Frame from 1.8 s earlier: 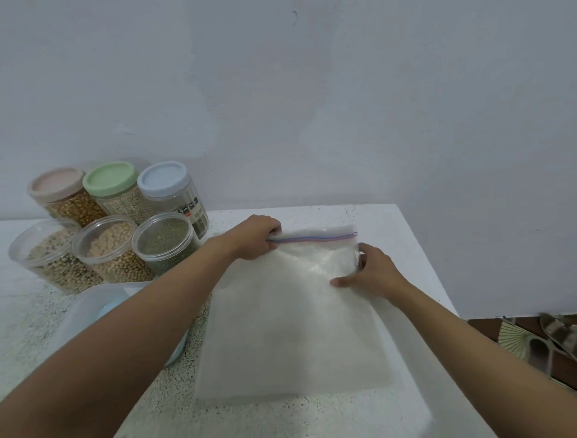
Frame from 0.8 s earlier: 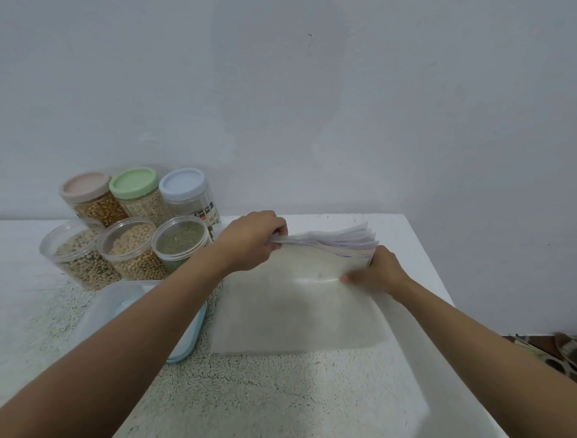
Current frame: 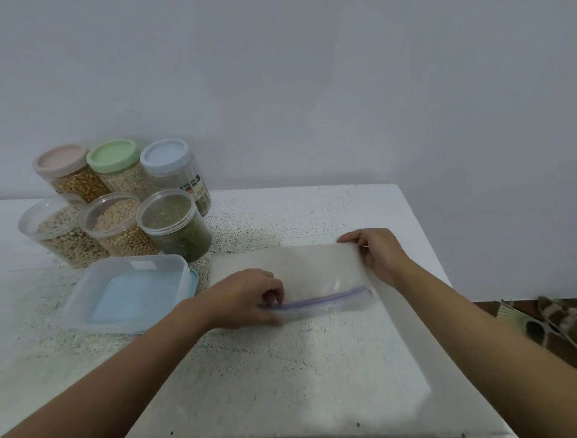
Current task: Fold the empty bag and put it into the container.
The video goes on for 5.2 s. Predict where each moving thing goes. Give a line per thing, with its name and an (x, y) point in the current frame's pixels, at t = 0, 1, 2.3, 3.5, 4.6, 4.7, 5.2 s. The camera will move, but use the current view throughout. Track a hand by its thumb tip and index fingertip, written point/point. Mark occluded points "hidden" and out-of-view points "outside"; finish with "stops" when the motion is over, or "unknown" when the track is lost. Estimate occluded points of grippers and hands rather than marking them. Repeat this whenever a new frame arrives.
clear zip bag bundle with purple seal: (296, 280) (280, 286) (285, 281) (289, 286) (276, 243) (276, 242) (281, 209)
left hand: (286, 317)/(282, 304) (257, 287)/(245, 250) (284, 274)/(281, 250) (286, 271)/(282, 246) (278, 217)/(273, 202) (272, 215)/(270, 203) (250, 218)/(261, 201)
right hand: (362, 247)/(340, 244) (290, 284)/(300, 244) (292, 268)/(293, 246) (314, 289)/(328, 245) (302, 225)/(295, 224) (299, 224)/(296, 221) (308, 204)/(290, 186)

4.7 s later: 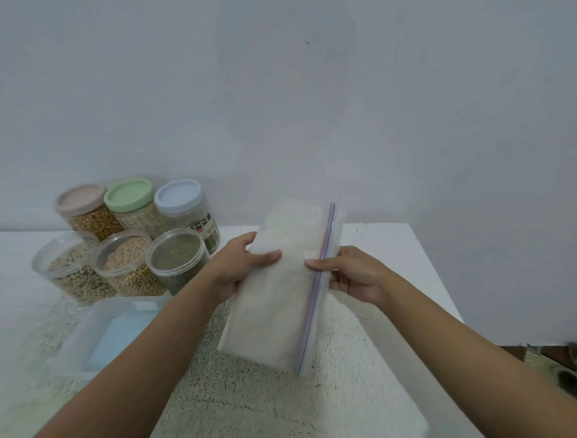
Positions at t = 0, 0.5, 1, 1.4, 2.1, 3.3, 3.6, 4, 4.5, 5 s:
clear zip bag bundle with purple seal: (283, 285) (290, 251) (293, 301) (292, 297) (293, 303) (296, 287) (295, 285) (292, 276) (289, 283) (288, 289)
left hand: (280, 258)/(278, 243) (257, 259)/(270, 243) (274, 317)/(279, 306) (283, 331)/(284, 295) (249, 338)/(271, 328) (261, 320)/(270, 308) (263, 313)/(270, 308) (262, 296)/(262, 301) (263, 310)/(260, 318) (258, 306)/(253, 328)
right hand: (307, 268)/(304, 263) (317, 246)/(299, 228) (332, 300)/(305, 289) (296, 331)/(291, 294) (325, 359)/(303, 323) (326, 346)/(315, 307) (314, 354)/(314, 304) (314, 297)/(312, 304) (308, 295)/(305, 289) (306, 292)/(328, 313)

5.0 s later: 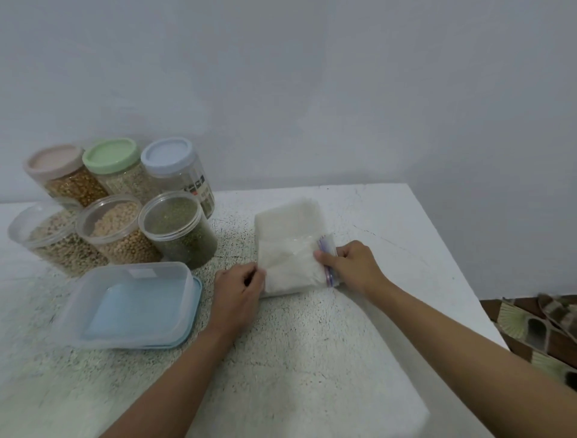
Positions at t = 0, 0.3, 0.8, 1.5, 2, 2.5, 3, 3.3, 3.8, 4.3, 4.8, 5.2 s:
clear zip bag bundle with purple seal: (292, 249) (290, 249) (288, 242) (291, 250) (289, 246) (290, 261) (295, 258) (293, 256) (289, 252) (298, 251) (297, 249) (292, 251)
left hand: (262, 268)/(257, 289) (267, 283)/(259, 275) (280, 276)/(286, 248) (269, 280)/(267, 247) (283, 290)/(271, 248) (254, 289)/(268, 271) (262, 281)/(277, 271) (266, 264)/(263, 265) (265, 259)/(256, 258) (287, 240)/(283, 230) (296, 249)/(276, 219) (292, 252)/(264, 237)
right hand: (310, 252)/(333, 271) (312, 255)/(332, 265) (298, 265)/(287, 250) (318, 290)/(308, 243) (324, 265)/(313, 245) (317, 267)/(318, 271) (317, 276)/(318, 268) (318, 256)/(326, 266) (316, 247)/(331, 264) (313, 250)/(324, 216) (311, 243)/(305, 219) (314, 240)/(310, 219)

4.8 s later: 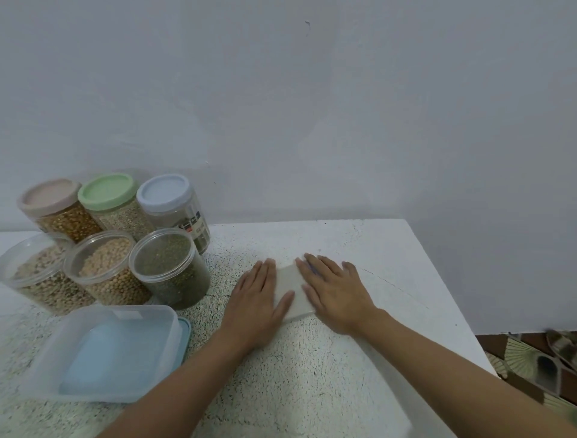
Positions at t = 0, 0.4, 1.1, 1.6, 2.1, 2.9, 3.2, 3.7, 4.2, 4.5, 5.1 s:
clear zip bag bundle with purple seal: (292, 289) (287, 290) (298, 286) (292, 267) (289, 262) (265, 256) (256, 257) (243, 260) (191, 271) (125, 280) (59, 306)
left hand: (291, 290)/(271, 256) (287, 292)/(259, 274) (294, 288)/(283, 277) (278, 259)/(288, 249) (257, 241)/(268, 244) (226, 209)/(227, 228) (223, 218)/(222, 231) (199, 215)/(207, 235) (173, 251)/(182, 242) (106, 260)/(110, 248) (32, 292)/(44, 286)
right hand: (307, 284)/(301, 258) (311, 280)/(306, 256) (315, 281)/(315, 260) (316, 232)/(297, 243) (312, 222)/(313, 235) (296, 201)/(313, 242) (286, 207)/(267, 230) (276, 205)/(295, 237) (212, 213)/(239, 237) (128, 240)/(152, 241) (76, 286)/(91, 277)

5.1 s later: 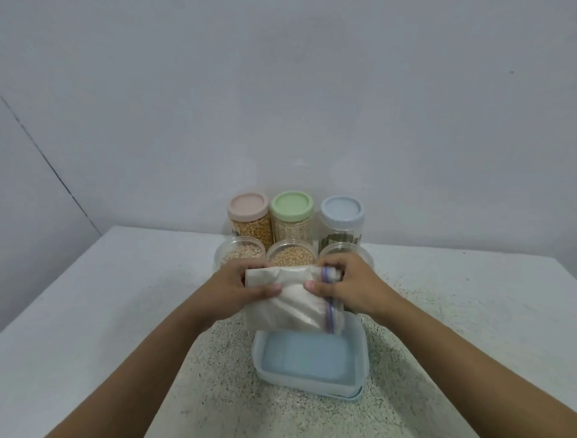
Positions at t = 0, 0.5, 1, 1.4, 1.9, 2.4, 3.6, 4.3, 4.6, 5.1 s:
clear zip bag bundle with purple seal: (294, 299) (310, 316) (309, 342) (306, 346) (309, 350) (307, 346) (292, 342) (284, 353) (301, 355) (368, 371)
clear rectangular plastic container: (310, 352) (310, 352) (310, 352) (310, 352) (310, 352) (310, 352) (294, 344) (285, 356) (302, 358) (374, 373)
light blue rectangular lid: (309, 359) (309, 359) (309, 359) (309, 359) (309, 359) (309, 359) (309, 359) (354, 370) (349, 319) (399, 336)
left hand: (282, 284)/(282, 281) (300, 298)/(294, 293) (295, 326)/(287, 322) (290, 332)/(293, 316) (298, 344)/(297, 331) (279, 336)/(264, 306) (264, 317)/(267, 300) (255, 322)/(260, 310) (268, 327)/(275, 312) (339, 344)/(331, 326)
right hand: (302, 284)/(311, 278) (322, 303)/(329, 295) (319, 333)/(317, 310) (315, 338)/(321, 323) (321, 348)/(338, 346) (325, 359)/(343, 345) (341, 309)/(340, 327) (338, 360)/(332, 323) (360, 324)/(363, 317) (401, 335)/(412, 333)

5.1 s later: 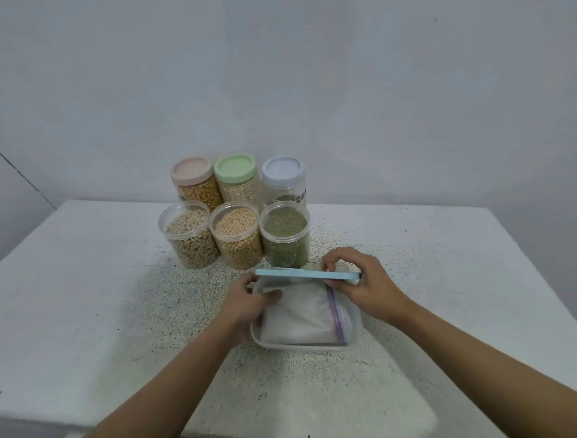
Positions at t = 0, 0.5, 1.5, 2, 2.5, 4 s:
clear zip bag bundle with purple seal: (304, 313) (332, 323) hidden hidden hidden hidden
clear rectangular plastic container: (305, 313) (338, 321) (349, 310) stops
light blue rectangular lid: (307, 275) (336, 281) (341, 282) stops
left hand: (278, 292)/(273, 278) (295, 285)/(296, 276) (292, 261)/(298, 263) (294, 264)/(299, 270) (294, 260)/(297, 271) (292, 257)/(294, 270)
right hand: (324, 278)/(330, 275) (339, 296)/(346, 282) (348, 267)/(353, 242) (353, 268)/(364, 249) (353, 267)/(368, 254) (365, 243)/(369, 259)

